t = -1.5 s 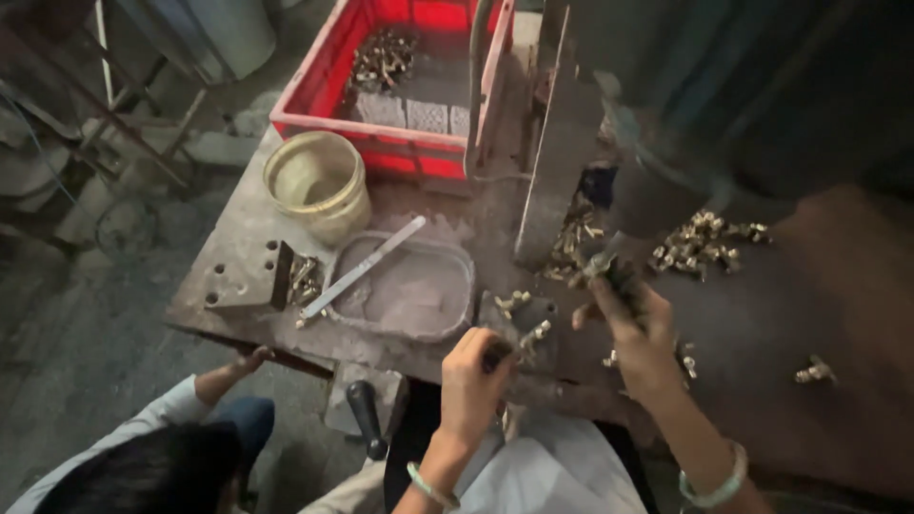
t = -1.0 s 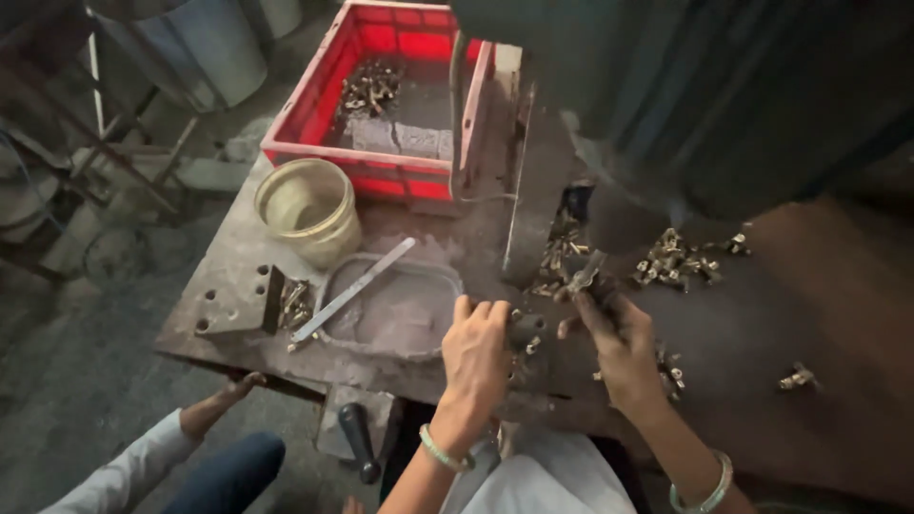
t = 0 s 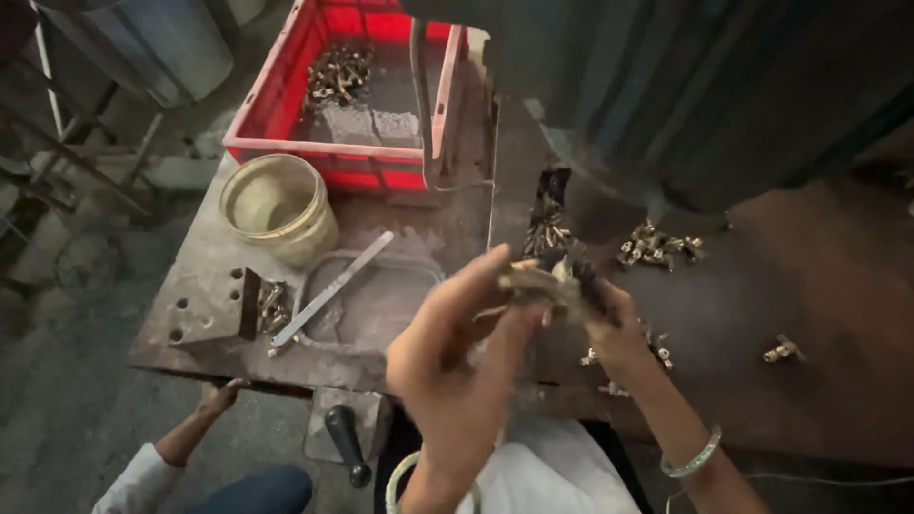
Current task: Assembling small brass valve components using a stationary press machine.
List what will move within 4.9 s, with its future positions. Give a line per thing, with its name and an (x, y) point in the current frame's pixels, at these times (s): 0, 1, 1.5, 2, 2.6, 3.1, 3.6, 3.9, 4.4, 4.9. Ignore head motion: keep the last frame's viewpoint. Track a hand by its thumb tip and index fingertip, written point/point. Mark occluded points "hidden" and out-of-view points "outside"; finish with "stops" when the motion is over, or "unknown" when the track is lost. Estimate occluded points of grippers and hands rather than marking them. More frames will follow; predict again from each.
dark rag: (593, 290) (571, 351) (593, 333) (562, 347) (585, 343) (585, 396) (616, 404) (516, 319) (588, 301) (589, 290)
brass valve body: (563, 268) (543, 342) (547, 326) (530, 356) (543, 361) (536, 382) (439, 287) (391, 239) stops
brass valve body: (543, 286) (498, 292) (485, 293) (469, 284) stops
brass valve body: (481, 328) (481, 328) (481, 328) (481, 328) (481, 328) (481, 328) (481, 328) (509, 312) (560, 282) (559, 274)
left hand: (528, 309)/(507, 261) (513, 337)/(531, 304) (497, 362)/(507, 325) (517, 372)/(514, 354) (518, 384)/(514, 359) (500, 385)/(509, 362) (391, 229)/(393, 228) (451, 308)/(453, 288) (558, 298)/(539, 270) (385, 346)/(377, 322)
right hand: (580, 307)/(580, 293) (555, 345)/(549, 328) (564, 352)/(573, 335) (550, 361)/(560, 352) (572, 368)/(570, 362) (585, 406)/(568, 395) (606, 416)/(599, 396) (531, 345)/(510, 319) (567, 311)/(563, 298) (566, 298)/(557, 294)

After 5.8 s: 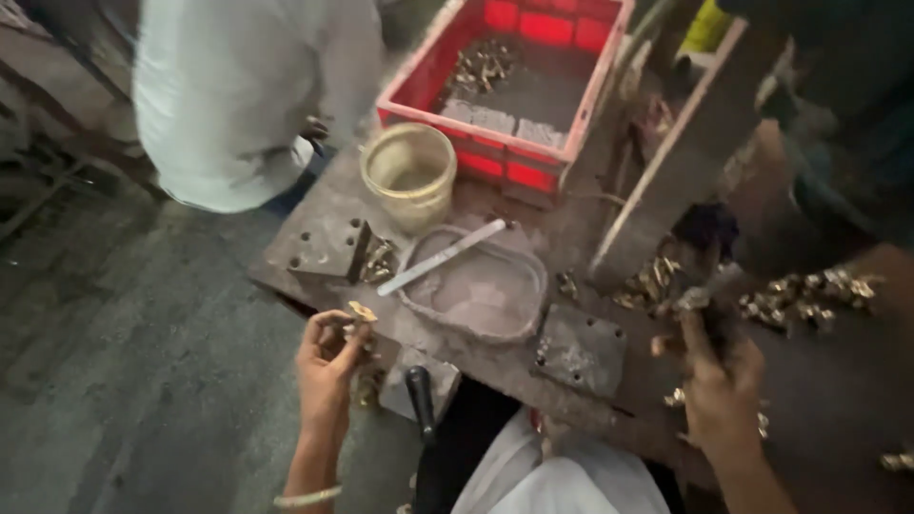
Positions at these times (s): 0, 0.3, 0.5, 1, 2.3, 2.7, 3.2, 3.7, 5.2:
dark rag: (714, 323) (709, 318) (709, 318) (720, 302) (707, 329) (712, 326) (706, 322) (705, 319) (709, 333)
brass valve body: (693, 300) (680, 300) (681, 303) (690, 295) (684, 310) (685, 305) (683, 304) (678, 302) (591, 359)
brass valve body: (357, 314) (569, 391) (652, 382) hidden (597, 361) (597, 361) (597, 361) (597, 361) hidden
left hand: (367, 331)/(357, 321) (553, 391)/(560, 378) (634, 399)/(640, 369) (586, 370)/(605, 335) (507, 326)/(513, 317) (515, 334)/(517, 322) (565, 379)/(563, 363) (567, 294)/(572, 285) (580, 352)/(587, 318)
right hand: (685, 322)/(677, 316) (685, 317)/(674, 318) (683, 323)/(666, 318) (694, 313)/(674, 308) (686, 323)/(670, 316) (681, 324)/(668, 312) (684, 320)/(668, 316) (681, 320)/(666, 313) (707, 352)/(715, 337)

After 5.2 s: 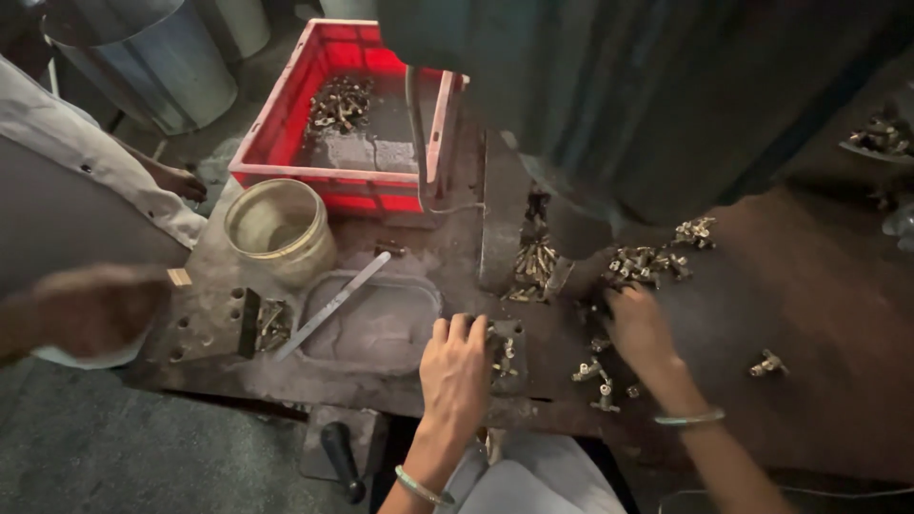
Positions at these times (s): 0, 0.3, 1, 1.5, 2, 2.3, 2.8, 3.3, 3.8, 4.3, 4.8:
dark rag: (603, 297) (592, 337) (526, 264) (530, 264) (524, 261) (535, 260) (545, 259) (539, 254) stops
brass valve body: hidden (555, 334) (549, 270) (543, 286) (537, 285) (536, 288) (546, 289) (542, 285) (540, 286) stops
small brass pin: hidden hidden hidden (357, 379) (357, 379) (377, 383) (419, 391) (482, 402) (497, 417) (498, 429) (506, 438)
left hand: (484, 352)/(482, 318) (556, 355)/(539, 328) (504, 383)/(495, 344) (483, 363)/(484, 325) (450, 368)/(443, 334) (360, 403)/(341, 396) (381, 386)/(375, 379) (472, 416)/(484, 384) (483, 426)/(497, 394) (487, 437)/(497, 406) (497, 447)/(505, 415)
right hand: (606, 314)/(609, 299) (584, 355)/(589, 331) (519, 274)/(522, 270) (509, 275)/(520, 277) (517, 271)/(527, 282) (522, 269)/(530, 275) (522, 266)/(539, 265) (528, 265)/(538, 270) (524, 268)/(530, 271) stops

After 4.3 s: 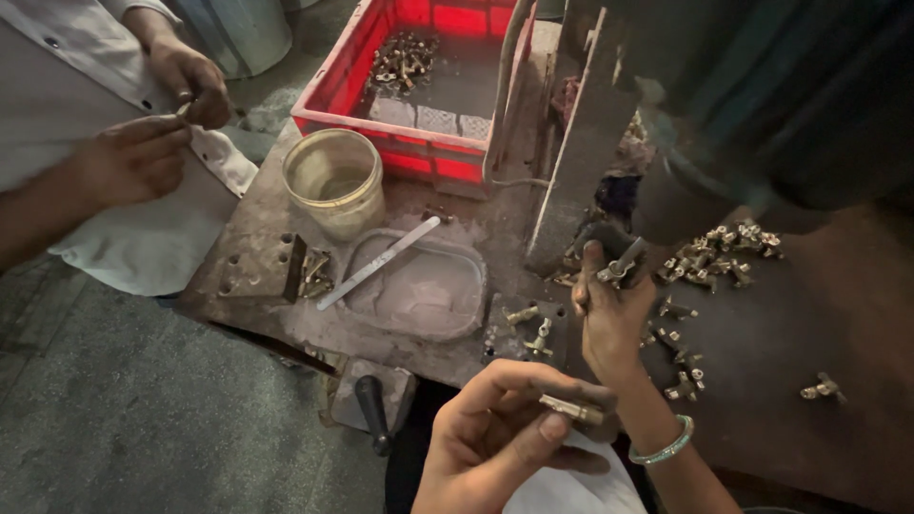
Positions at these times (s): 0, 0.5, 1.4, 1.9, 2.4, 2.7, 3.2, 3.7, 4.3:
dark rag: (606, 240) (604, 242) (604, 247) (609, 243) (600, 243) (600, 244) (599, 246) (600, 252) (581, 277)
brass valve body: (523, 314) (523, 314) (523, 314) (523, 314) (528, 323) (532, 328) (539, 345) (541, 350) hidden
brass valve body: (615, 271) (615, 272) (612, 268) (623, 271) (619, 271) (620, 271) (618, 272) (618, 280) (605, 297)
left hand: (557, 414)/(569, 386) (568, 426)/(578, 395) (669, 395)/(659, 378) (562, 382)/(568, 353) (522, 339)/(539, 298) (536, 345)/(530, 318) (538, 354)/(528, 323) (537, 354)/(526, 325) (538, 313)/(557, 281)
right hand: (591, 250)/(594, 262) (590, 251)/(593, 255) (586, 248)/(595, 259) (604, 243)/(603, 251) (587, 253)/(587, 261) (591, 254)/(587, 260) (589, 253)/(587, 260) (587, 256)/(583, 265) (587, 312)/(596, 286)

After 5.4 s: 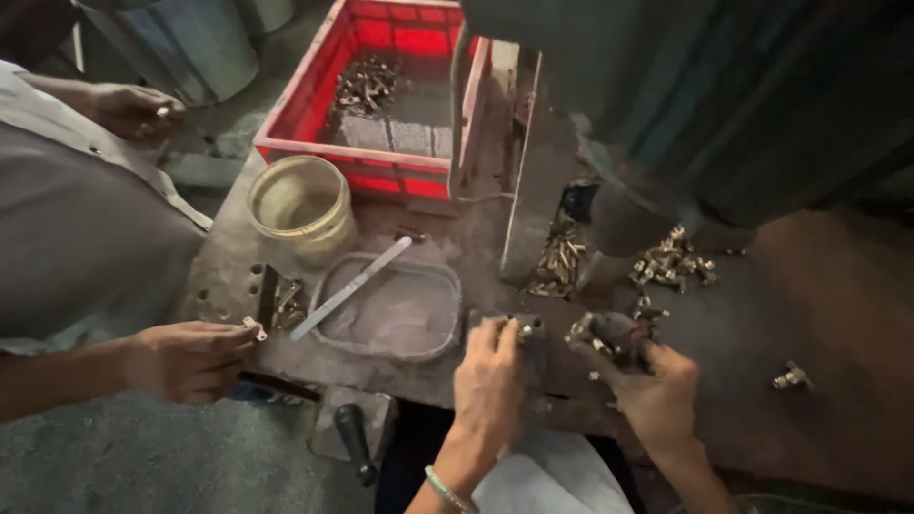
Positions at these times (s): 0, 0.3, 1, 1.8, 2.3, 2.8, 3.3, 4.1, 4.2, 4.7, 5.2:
dark rag: (620, 337) (570, 360) (621, 364) (631, 367) (593, 374) (581, 377) (591, 337) (602, 304) (598, 294) (600, 298) (610, 300)
brass valve body: (527, 330) (527, 330) (527, 330) (527, 330) (527, 330) (527, 330) (560, 339) (580, 290) (578, 286) (577, 283) (585, 287)
brass valve body: (586, 334) (544, 370) (580, 378) (584, 386) (559, 373) (491, 292) (443, 235) stops
small brass pin: hidden hidden hidden hidden hidden hidden (371, 363) (371, 363) (371, 363) (411, 373) (473, 388)
left hand: (519, 363)/(518, 326) (525, 378)/(527, 358) (553, 389)/(547, 368) (551, 401)/(542, 371) (553, 394)/(546, 356) (426, 226)/(426, 226) (569, 348)/(558, 322) (351, 374)/(344, 355) (354, 379)/(341, 369) (380, 377)/(350, 365) (473, 414)/(462, 366)
right hand: (586, 354)/(603, 330) (568, 381)/(566, 363) (603, 390)/(597, 386) (607, 399)/(603, 391) (575, 409)/(572, 388) (564, 389)/(570, 368) (570, 352)/(571, 327) (582, 305)/(575, 303) (580, 302)/(571, 300) stops

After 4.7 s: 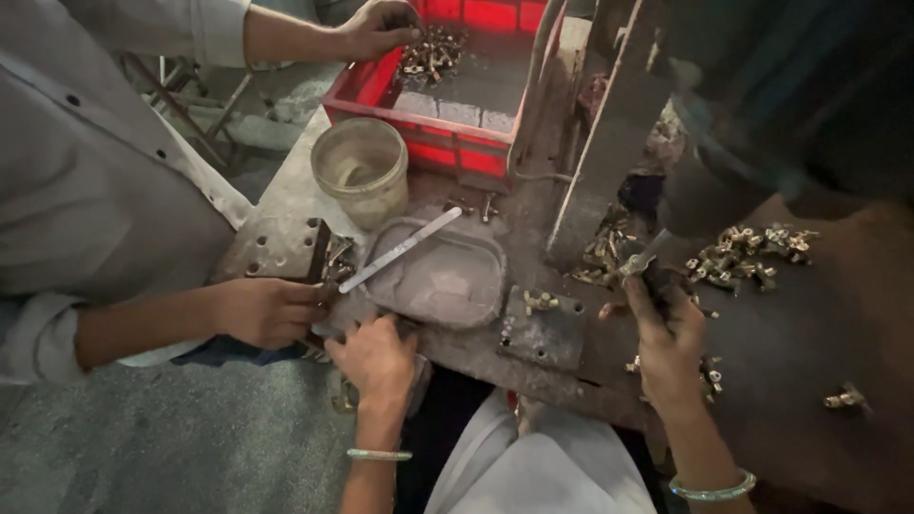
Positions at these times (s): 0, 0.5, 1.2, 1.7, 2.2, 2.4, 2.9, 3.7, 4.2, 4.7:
brass valve body: (636, 264) (645, 269) (649, 266) (654, 268) (654, 269) (653, 268) (653, 268) (644, 270) stops
small brass pin: (453, 336) (519, 354) (592, 385) (606, 394) (609, 402) (612, 405) (626, 422) (634, 475) hidden hidden
left hand: (418, 339)/(390, 324) (516, 379)/(509, 333) (579, 393)/(585, 356) (587, 393)/(598, 364) (597, 400)/(588, 378) (599, 402)/(587, 383) (617, 441)/(591, 412) (625, 459)/(617, 447) (461, 366)/(460, 344) (494, 369)/(485, 346)

